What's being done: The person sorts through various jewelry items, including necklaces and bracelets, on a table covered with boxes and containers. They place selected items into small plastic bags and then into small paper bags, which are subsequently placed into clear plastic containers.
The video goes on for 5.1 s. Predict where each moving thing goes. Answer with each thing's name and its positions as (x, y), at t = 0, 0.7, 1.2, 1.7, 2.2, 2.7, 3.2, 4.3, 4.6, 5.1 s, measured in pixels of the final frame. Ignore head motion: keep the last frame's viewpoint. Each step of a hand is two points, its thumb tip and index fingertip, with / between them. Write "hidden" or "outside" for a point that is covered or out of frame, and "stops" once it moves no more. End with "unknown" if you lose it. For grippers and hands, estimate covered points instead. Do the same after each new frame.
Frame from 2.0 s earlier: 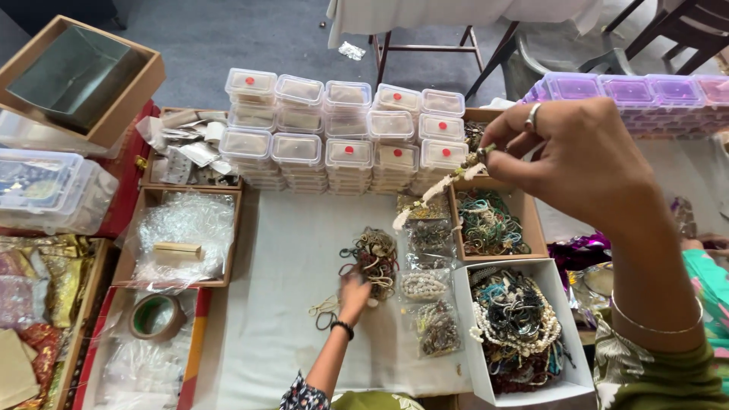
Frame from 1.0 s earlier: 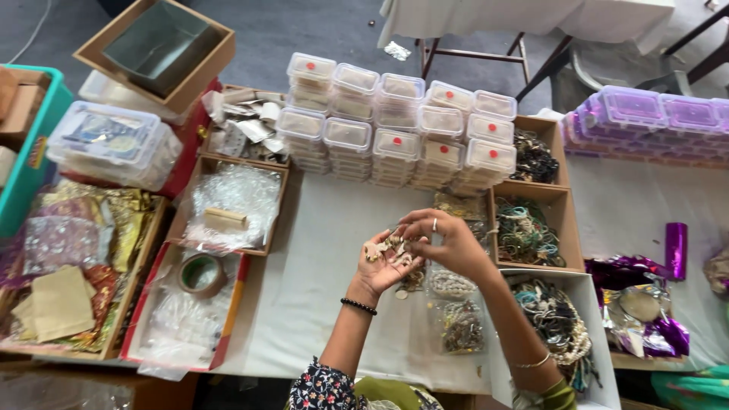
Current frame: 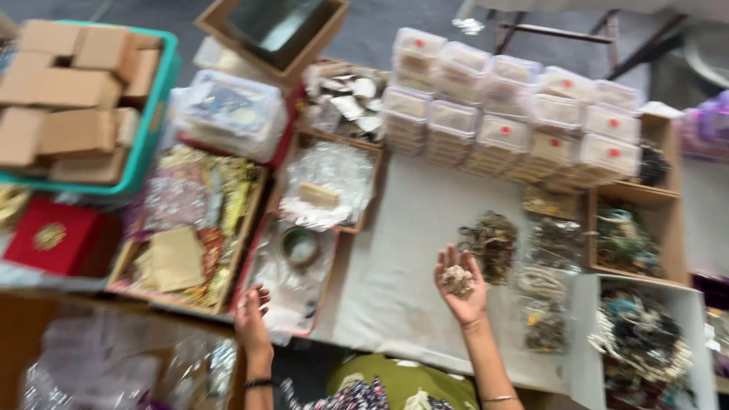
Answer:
white and green beaded necklace: (457, 279) (461, 288) (439, 287) (415, 286) (389, 284) (427, 288) hidden hidden hidden hidden
small clear zip bag: hidden hidden (210, 340) (252, 317) (348, 286) (388, 284) (393, 286) (405, 285) (407, 269) (411, 267)
left hand: (250, 294)/(260, 286) (267, 358)/(279, 321) (204, 354)/(191, 343) (269, 330)/(247, 316) (317, 288)/(326, 285) (366, 289)/(372, 286) (393, 290)/(391, 291) (404, 292)/(403, 290) (412, 286)/(408, 282) (415, 283)/(412, 277)
right hand: (467, 259)/(463, 256) (465, 261)/(463, 276) (291, 303)/(298, 298) (293, 292)/(297, 287) (369, 291)/(372, 293) (407, 292)/(409, 293) (397, 294)/(400, 285) (413, 291)/(411, 295) (416, 280)/(414, 277) (414, 272)/(411, 274)

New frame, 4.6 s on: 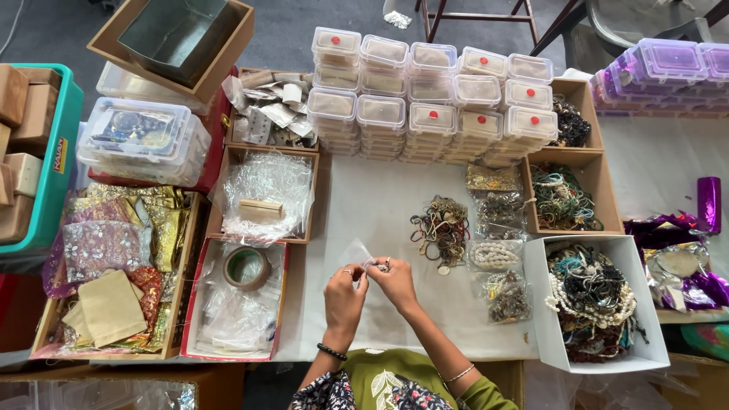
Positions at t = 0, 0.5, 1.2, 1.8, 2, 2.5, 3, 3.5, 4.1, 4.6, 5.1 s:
white and green beaded necklace: hidden hidden hidden (387, 245) (382, 249) (383, 251) (382, 249) (373, 256) (370, 257) (371, 269) (375, 274)
small clear zip bag: (358, 257) (362, 254) (376, 268) (375, 261) (375, 259) (374, 260) (376, 260) (371, 263) (369, 263) (371, 271) (375, 275)
left hand: (365, 273)/(360, 270) (367, 270)/(363, 264) (374, 287)/(376, 254) (388, 275)/(373, 246) (390, 273)/(373, 244) (389, 273)/(372, 244) (391, 274)/(374, 245) (388, 274)/(373, 247) (384, 273)/(370, 246) (385, 280)/(375, 255) (390, 284)/(378, 251)
right hand: (369, 266)/(367, 264) (367, 259)/(365, 262) (379, 270)/(377, 273) (392, 228)/(377, 224) (391, 227)/(372, 224) (400, 219)/(381, 217) (397, 217)/(378, 214) (380, 231)/(363, 229) (384, 257)/(374, 238) (368, 295)/(373, 271) (384, 281)/(385, 271)

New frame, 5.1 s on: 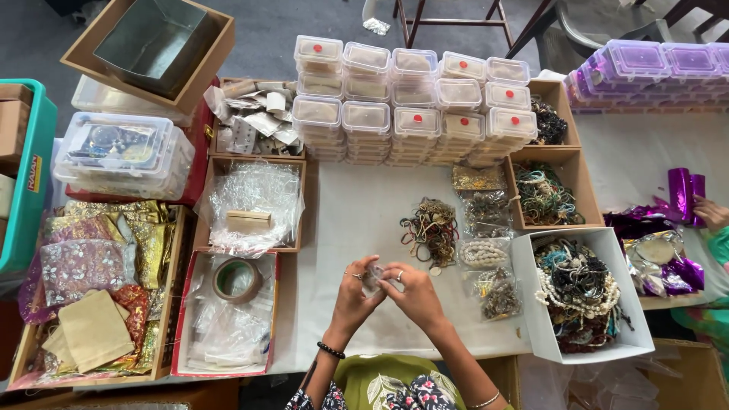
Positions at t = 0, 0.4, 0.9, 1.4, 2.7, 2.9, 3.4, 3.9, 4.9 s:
white and green beaded necklace: (372, 279) (479, 268) (387, 291) (385, 285) (360, 295) (367, 291) (368, 291) (383, 295) (376, 277)
small clear zip bag: (372, 280) (477, 264) (387, 285) (385, 281) (359, 293) (366, 290) (368, 289) (383, 292) (376, 276)
small brown paper bag: (95, 330) (95, 330) (95, 330) (95, 330) (95, 330) (95, 330) (106, 315) (102, 311) (343, 287)
left hand: (388, 288)/(375, 256) (369, 289)/(368, 265) (385, 274)/(387, 276) (379, 274)/(375, 265) (308, 292)/(309, 290) (241, 313)/(241, 311) (125, 345)/(123, 328) (123, 329)/(118, 327) (361, 297)/(360, 293)
right hand: (381, 285)/(382, 275) (454, 269)/(447, 258) (394, 275)/(394, 266) (399, 273)/(405, 265) (373, 283)/(370, 282) (377, 284)/(377, 280) (379, 282)/(380, 281) (395, 284)/(394, 285) (380, 264)/(383, 268)

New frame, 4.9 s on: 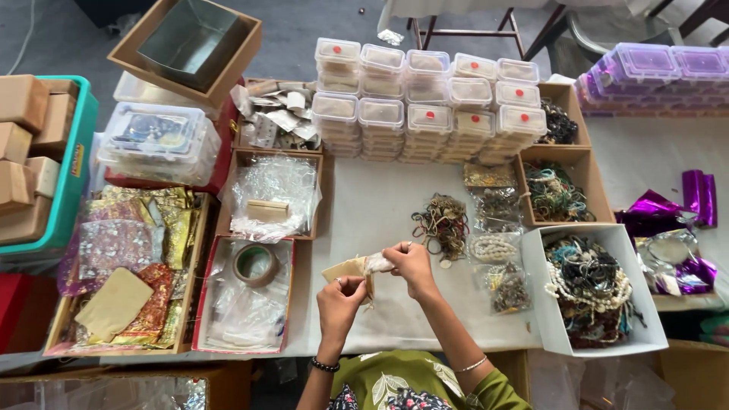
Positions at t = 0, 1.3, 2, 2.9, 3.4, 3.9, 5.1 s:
small brown paper bag: (347, 274) (388, 265) (341, 178) stops
small brown paper bag: (114, 304) (114, 304) (102, 295) (337, 271) (358, 262) (373, 256) hidden
left hand: (364, 281)/(363, 278) (367, 268)/(368, 267) (161, 299)/(157, 283) (300, 301)/(299, 291) outside outside outside
right hand: (383, 251)/(387, 256) (397, 258)/(394, 249) (409, 274)/(402, 275) (366, 263)/(358, 257) unknown

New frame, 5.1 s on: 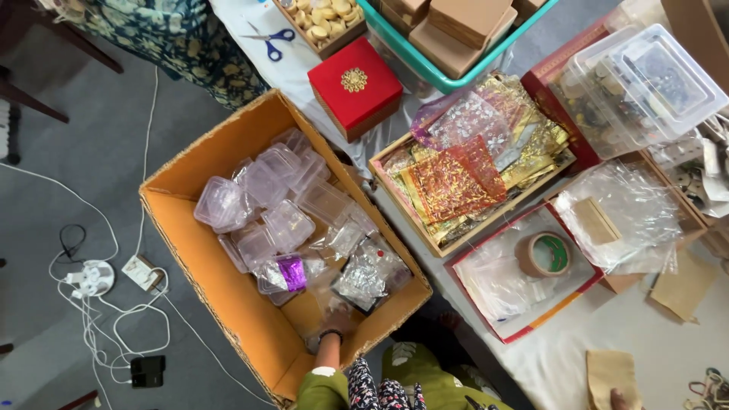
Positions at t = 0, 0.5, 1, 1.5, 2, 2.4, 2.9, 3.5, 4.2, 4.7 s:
small brown paper bag: hidden hidden (614, 397) (611, 385) (615, 398) (605, 402) (596, 408) outside (640, 389) (630, 376)
cream bead string: hidden hidden hidden hidden hidden hidden hidden hidden outside (590, 405)
left hand: (353, 315)/(348, 305) (362, 308)/(357, 281) (371, 279)/(379, 266) (377, 279)/(377, 258) (362, 254)/(358, 253) (369, 257)/(364, 243) unknown

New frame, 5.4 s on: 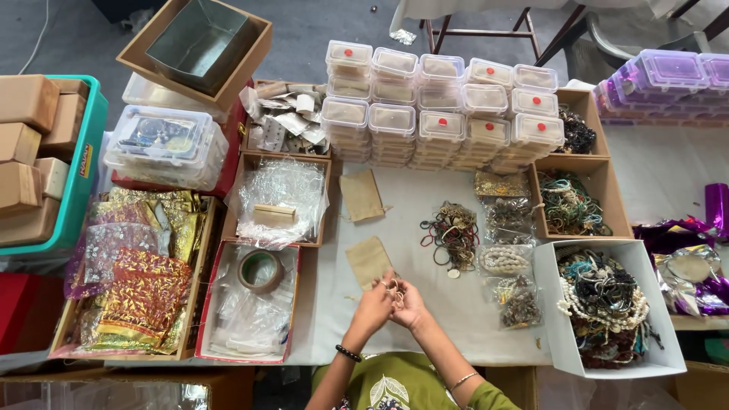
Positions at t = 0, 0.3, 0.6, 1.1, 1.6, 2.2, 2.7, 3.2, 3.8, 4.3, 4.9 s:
small brown paper bag: (369, 261) (370, 263) (371, 262) (369, 281) (378, 282) (384, 279) (376, 280) (360, 192) stops
cream bead string: (394, 294) (411, 295) (410, 297) (395, 291) (390, 289) hidden hidden hidden hidden hidden hidden
small clear zip bag: hidden hidden hidden hidden hidden hidden hidden hidden (266, 298) (262, 248) (363, 274)
left hand: (387, 291)/(389, 271) (380, 293)/(377, 280) (379, 284)/(376, 283) (376, 284)/(375, 282) (376, 282)/(374, 281) (384, 286)/(378, 268) (375, 309)/(378, 296) (343, 262)/(336, 250) (284, 292)/(274, 294) (284, 258)/(283, 254) (356, 285)/(355, 266)
right hand: (395, 277)/(384, 275) (409, 280)/(401, 275) (409, 284)/(399, 279) (402, 278)/(391, 281) (398, 292)/(389, 284) (399, 277)/(395, 272) (397, 298)/(395, 294) (382, 193)/(380, 187) (406, 267)/(399, 260) (425, 282)/(421, 273) (382, 279)/(379, 277)

